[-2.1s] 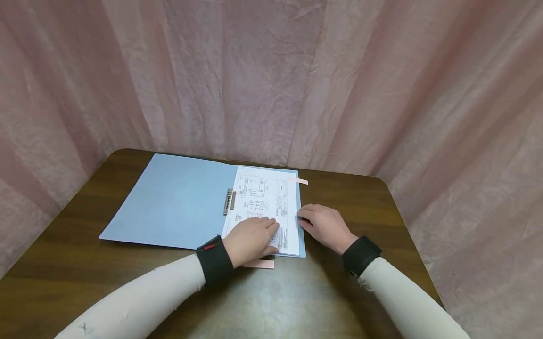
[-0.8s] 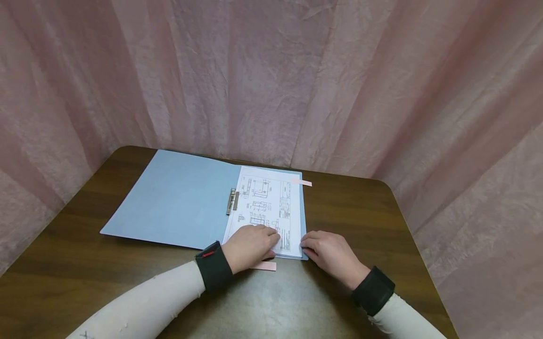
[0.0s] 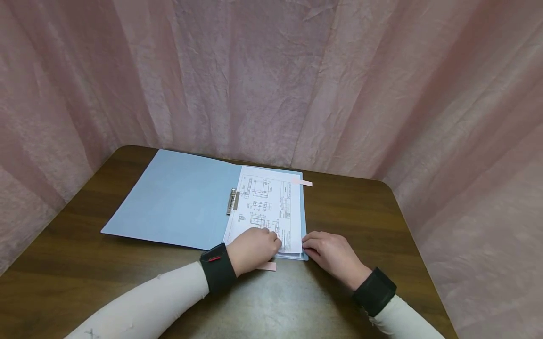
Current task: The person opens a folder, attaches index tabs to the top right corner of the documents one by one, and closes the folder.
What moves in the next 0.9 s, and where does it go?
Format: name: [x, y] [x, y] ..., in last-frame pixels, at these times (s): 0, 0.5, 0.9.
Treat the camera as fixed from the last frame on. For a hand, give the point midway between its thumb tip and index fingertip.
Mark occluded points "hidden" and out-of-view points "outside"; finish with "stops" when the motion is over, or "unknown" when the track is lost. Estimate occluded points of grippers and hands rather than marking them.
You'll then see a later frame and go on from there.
left hand: [270, 249] [274, 244] [271, 230]

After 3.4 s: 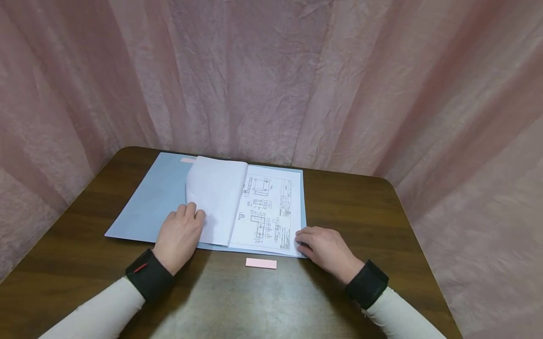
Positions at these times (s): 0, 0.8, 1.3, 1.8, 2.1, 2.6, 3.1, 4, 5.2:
left hand: [193, 223] [241, 216] [237, 218] [237, 219] [240, 220] [253, 237] [255, 260] stops

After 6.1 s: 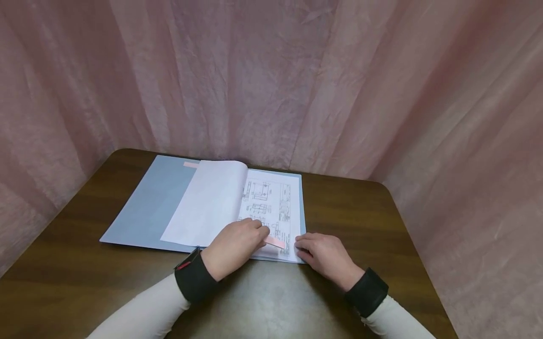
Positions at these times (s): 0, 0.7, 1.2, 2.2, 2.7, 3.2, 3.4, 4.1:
pink index tab pad: [274, 242] [271, 231] [271, 225] [269, 228] [270, 228] [268, 230] stops
left hand: [263, 243] [261, 233] stops
right hand: [293, 251] [292, 250] [288, 238] [273, 231] [274, 231] [271, 232] stops

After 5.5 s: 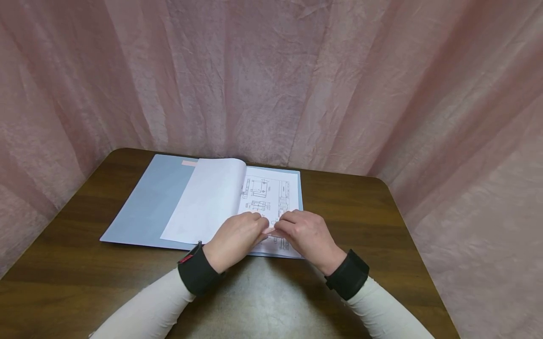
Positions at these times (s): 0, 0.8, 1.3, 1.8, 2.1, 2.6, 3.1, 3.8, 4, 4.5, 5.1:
pink index tab pad: [269, 232] [271, 237] [271, 240] [270, 240] [269, 239] [267, 235] [269, 255] [268, 262] stops
single pink index tab: hidden [271, 225] [271, 226] [272, 224] [272, 223] [287, 226] [290, 226] [288, 227] [289, 227] [291, 228] [294, 222]
left hand: [265, 233] [264, 237] [265, 240] [264, 238] [263, 236] [260, 238] [261, 256] [259, 261] [259, 261] [263, 246] [257, 233]
right hand: [271, 232] [273, 230] [274, 229] [276, 226] [279, 227] [293, 228] [295, 230] [295, 231] [296, 231] [297, 231] [298, 226]

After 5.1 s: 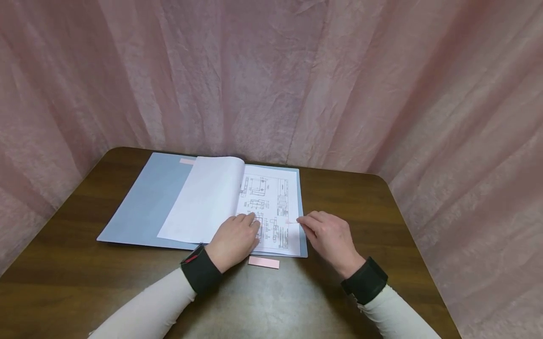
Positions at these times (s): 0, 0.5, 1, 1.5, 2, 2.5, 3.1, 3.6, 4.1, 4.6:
single pink index tab: [293, 221] [298, 210] [298, 200] [295, 189] [293, 181] stops
right hand: [297, 225] [300, 213] [300, 200] [297, 188] [295, 180] [293, 175] [293, 177] [293, 178] stops

